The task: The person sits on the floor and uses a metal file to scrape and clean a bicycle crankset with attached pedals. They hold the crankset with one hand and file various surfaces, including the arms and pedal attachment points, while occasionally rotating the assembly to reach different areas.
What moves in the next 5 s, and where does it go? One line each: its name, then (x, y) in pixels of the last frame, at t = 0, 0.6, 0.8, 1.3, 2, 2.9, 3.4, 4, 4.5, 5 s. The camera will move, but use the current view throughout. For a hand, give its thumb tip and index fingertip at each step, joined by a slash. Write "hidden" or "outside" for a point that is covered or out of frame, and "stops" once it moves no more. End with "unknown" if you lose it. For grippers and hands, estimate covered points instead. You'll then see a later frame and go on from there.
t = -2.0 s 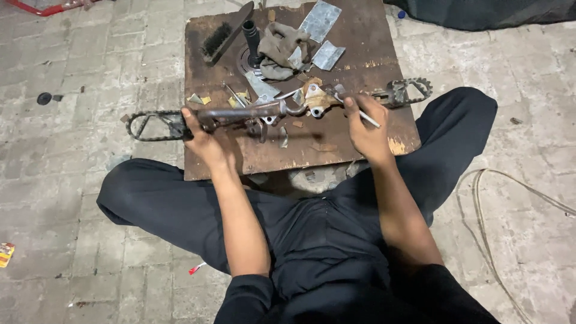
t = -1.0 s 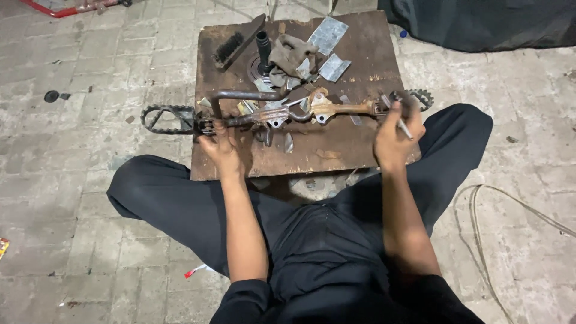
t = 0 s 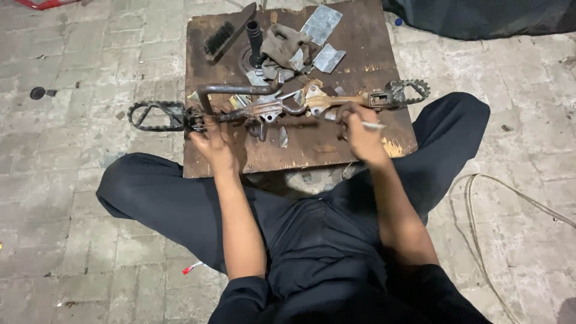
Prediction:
thin file tool with white handle: (358, 122) (362, 129) (345, 130) (333, 132) (362, 116) (337, 130) (347, 128) (373, 122) (387, 120) (367, 123)
right hand: (351, 111)/(340, 119) (348, 115)/(337, 122) (341, 116)/(329, 126) (327, 122)/(320, 130) (352, 106)/(343, 105) (331, 112)/(326, 134) (341, 112)/(329, 125) (370, 102)/(352, 109) (385, 98)/(368, 103) (360, 110)/(350, 118)

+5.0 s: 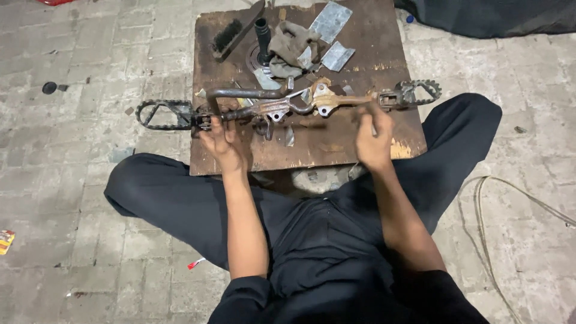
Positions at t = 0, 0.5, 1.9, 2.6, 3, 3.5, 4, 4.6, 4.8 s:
thin file tool with white handle: (373, 124) (368, 132) (364, 127) (365, 124) (375, 123) (370, 124) (357, 141) (368, 137) (382, 124)
left hand: (220, 127)/(215, 123) (218, 124)/(209, 116) (219, 129)/(205, 118) (213, 129)/(212, 123) (215, 125)/(215, 115) (218, 129)/(203, 118) (217, 128)/(204, 117) (217, 125)/(226, 117) (222, 126)/(211, 116)
right hand: (365, 111)/(355, 119) (358, 124)/(352, 121) (358, 122)/(354, 132) (362, 123)/(356, 121) (369, 119)/(358, 125) (367, 122)/(362, 118) (354, 129)/(352, 125) (362, 130)/(354, 134) (378, 116)/(366, 128)

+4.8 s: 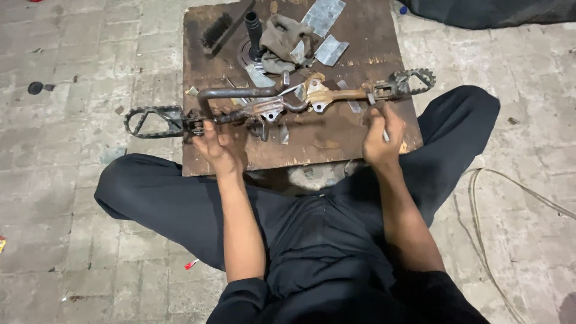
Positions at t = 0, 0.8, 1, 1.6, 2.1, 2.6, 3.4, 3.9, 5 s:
thin file tool with white handle: (379, 120) (391, 112) (394, 114) (381, 134) (376, 124) (355, 132) (374, 111) (356, 128) (374, 113)
right hand: (375, 111)/(362, 123) (384, 98)/(390, 85) (392, 96)/(389, 88) (371, 107)/(362, 118) (364, 113)/(359, 109) (341, 119)/(334, 118) (367, 95)/(353, 98) (352, 120)/(359, 120) (334, 141)/(337, 141)

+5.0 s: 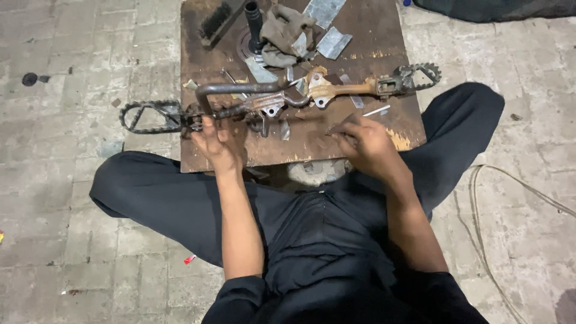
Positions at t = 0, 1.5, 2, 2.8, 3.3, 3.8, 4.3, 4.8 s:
small brown sandpaper scrap: (330, 137) (336, 96) (328, 99) (318, 104) (321, 104) (322, 104) (322, 103) (321, 108)
left hand: (213, 119)/(199, 110) (209, 120)/(206, 110) (214, 118)/(202, 105) (209, 118)/(212, 110) (218, 119)/(200, 108) stops
right hand: (334, 137)/(337, 137) (334, 100)/(332, 96) (328, 102)/(327, 100) (326, 106)/(323, 103) (327, 107)/(324, 105) stops

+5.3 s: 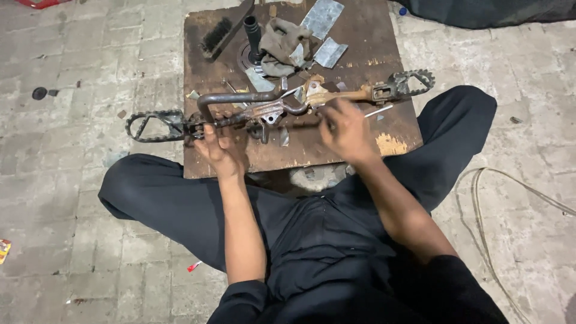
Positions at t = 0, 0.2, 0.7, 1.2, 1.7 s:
left hand: (211, 130)/(207, 123) (216, 129)/(208, 117) (211, 127)/(212, 120) (210, 128)/(212, 119) (208, 127)/(219, 125)

